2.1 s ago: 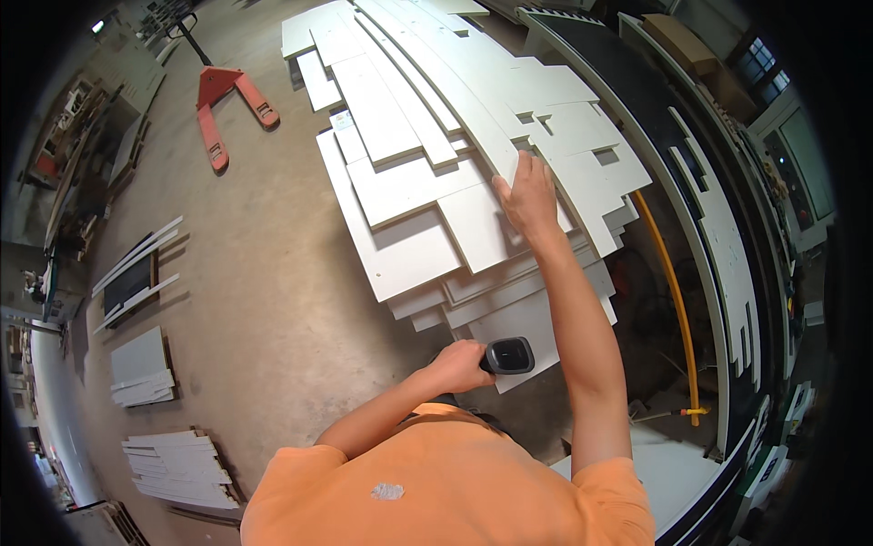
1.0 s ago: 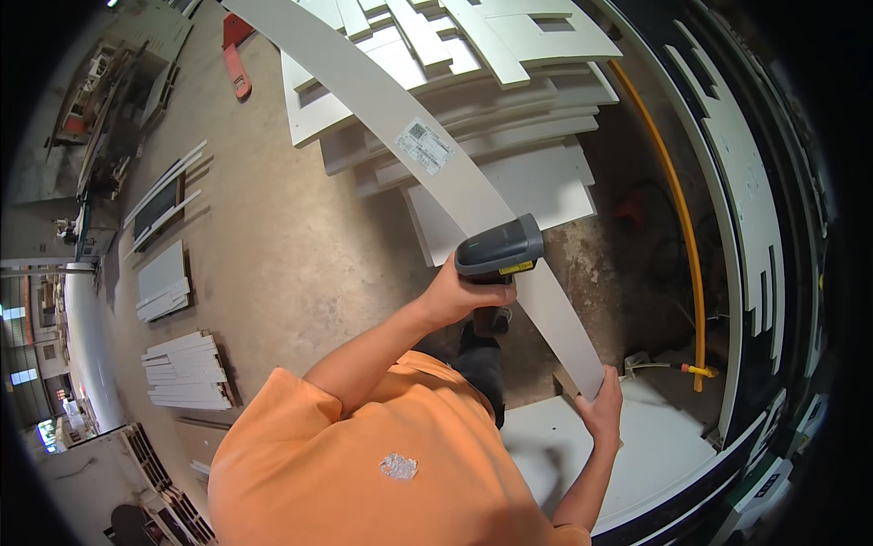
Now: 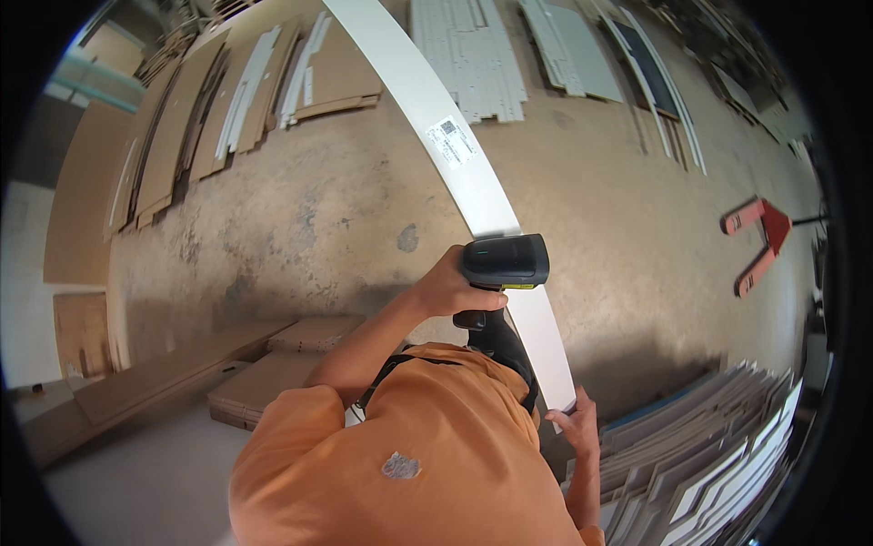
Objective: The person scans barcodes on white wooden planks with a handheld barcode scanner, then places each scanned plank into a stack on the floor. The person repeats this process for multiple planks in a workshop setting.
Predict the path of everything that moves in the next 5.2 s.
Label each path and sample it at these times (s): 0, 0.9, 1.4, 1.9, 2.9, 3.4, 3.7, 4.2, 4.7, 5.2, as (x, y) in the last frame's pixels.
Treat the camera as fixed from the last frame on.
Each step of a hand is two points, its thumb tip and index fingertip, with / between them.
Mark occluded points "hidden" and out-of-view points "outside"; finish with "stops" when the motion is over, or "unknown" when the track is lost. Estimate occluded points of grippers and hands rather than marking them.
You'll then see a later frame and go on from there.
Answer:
handheld barcode scanner: (502, 265) (190, 146) (144, 174) (116, 198) (103, 210) (99, 272) (94, 285) (96, 262) (118, 189) (125, 249)
long white plank: (464, 171) (213, 197) (166, 227) (147, 243) (126, 181) (119, 189) (117, 191) (117, 175) stops
left hand: (499, 301)/(508, 279) (198, 149)/(197, 155) (150, 166)/(149, 169) (121, 189)/(119, 193) (103, 206)/(108, 206) (99, 270)/(102, 271) (94, 283)/(96, 284) (96, 260)/(98, 262) (115, 198)/(117, 196) (126, 241)/(130, 241)
right hand: (543, 414)/(561, 399) (307, 138)/(299, 127) (215, 129)/(207, 123) (161, 140)/(165, 139) (123, 173)/(127, 176) (110, 210)/(114, 213) (107, 219)/(110, 221) (140, 241)/(146, 240) (152, 200)/(157, 202) (181, 256)/(184, 258)

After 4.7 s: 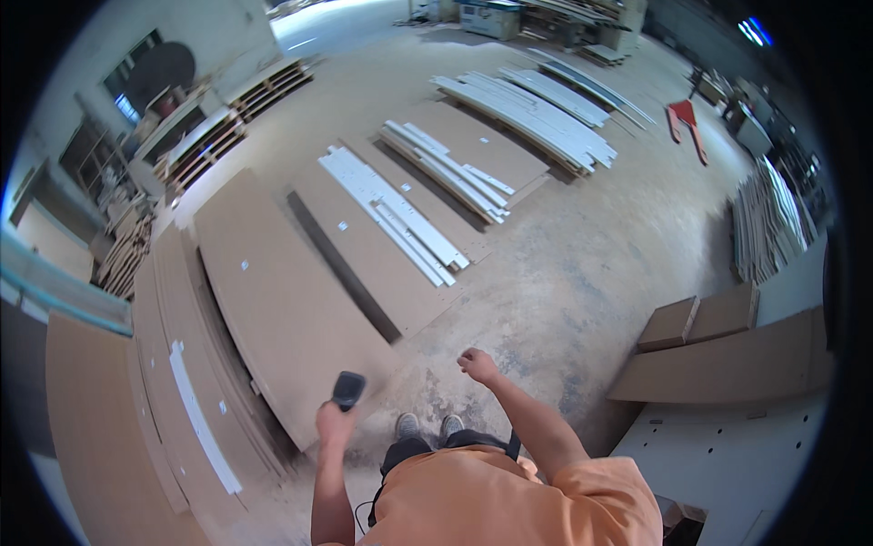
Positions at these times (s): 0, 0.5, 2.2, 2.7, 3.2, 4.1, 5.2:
handheld barcode scanner: (348, 392) (624, 369) (749, 224) (767, 220) (792, 274) (813, 341) (814, 358)
left hand: (357, 410)/(345, 410) (605, 369)/(614, 359) (747, 220)/(745, 223) (767, 222)/(765, 222) (791, 271)/(789, 271) (813, 340)/(812, 342) (814, 359)/(812, 361)
right hand: (458, 361)/(461, 362) (594, 363)/(591, 366) (704, 282)/(702, 290) (730, 283)/(727, 287) (737, 315)/(737, 317) (811, 373)/(811, 374) unknown

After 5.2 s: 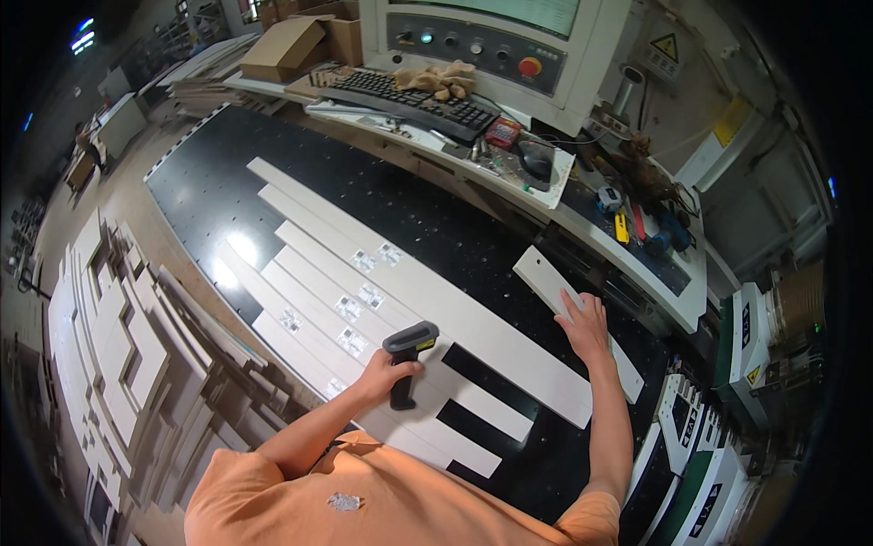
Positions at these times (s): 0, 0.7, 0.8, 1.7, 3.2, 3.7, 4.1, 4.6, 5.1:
handheld barcode scanner: (409, 348) (341, 356) (333, 354) (324, 350) (179, 535) outside outside outside outside
short white plank with holes: (580, 321) (411, 400) (411, 400) (411, 400) (238, 504) outside outside (194, 511) (151, 497)
long white plank: (423, 288) (458, 275) (487, 274) (571, 262) hidden hidden hidden hidden hidden
left hand: (417, 367)/(421, 356) (348, 361)/(348, 355) (344, 359)/(346, 355) (332, 353)/(333, 350) (183, 536)/(177, 524) outside outside outside outside
right hand: (558, 318)/(563, 291) (462, 296)/(477, 267) (487, 293)/(501, 274) (598, 294)/(609, 289) (304, 516)/(313, 504) outside outside (186, 513)/(188, 512) (172, 495)/(171, 492)

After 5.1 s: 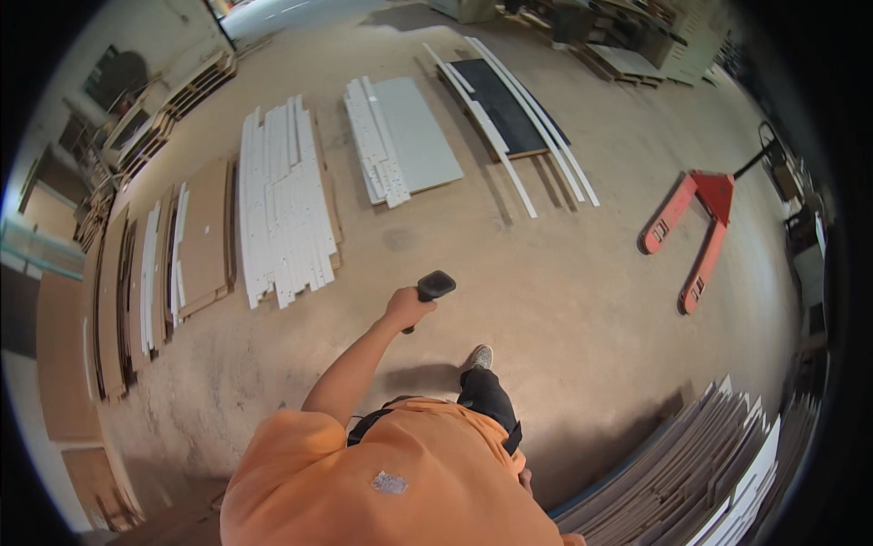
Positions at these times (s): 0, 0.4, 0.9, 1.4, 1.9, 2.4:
handheld barcode scanner: (434, 288) (363, 308) (404, 173) (405, 204) (429, 143) (439, 164)
short white plank with holes: (524, 413) (553, 333) (547, 217) (526, 159) (531, 123) (531, 123)
left hand: (431, 309)/(420, 306) (373, 312)/(361, 318) (412, 177)/(400, 184) (416, 208)/(402, 212) (437, 145)/(426, 151) (437, 169)/(431, 166)
right hand: (510, 474)/(514, 471) (566, 331)/(564, 343) (560, 210)/(555, 220) (538, 155)/(535, 162) (515, 149)/(519, 153) (528, 276)/(524, 288)

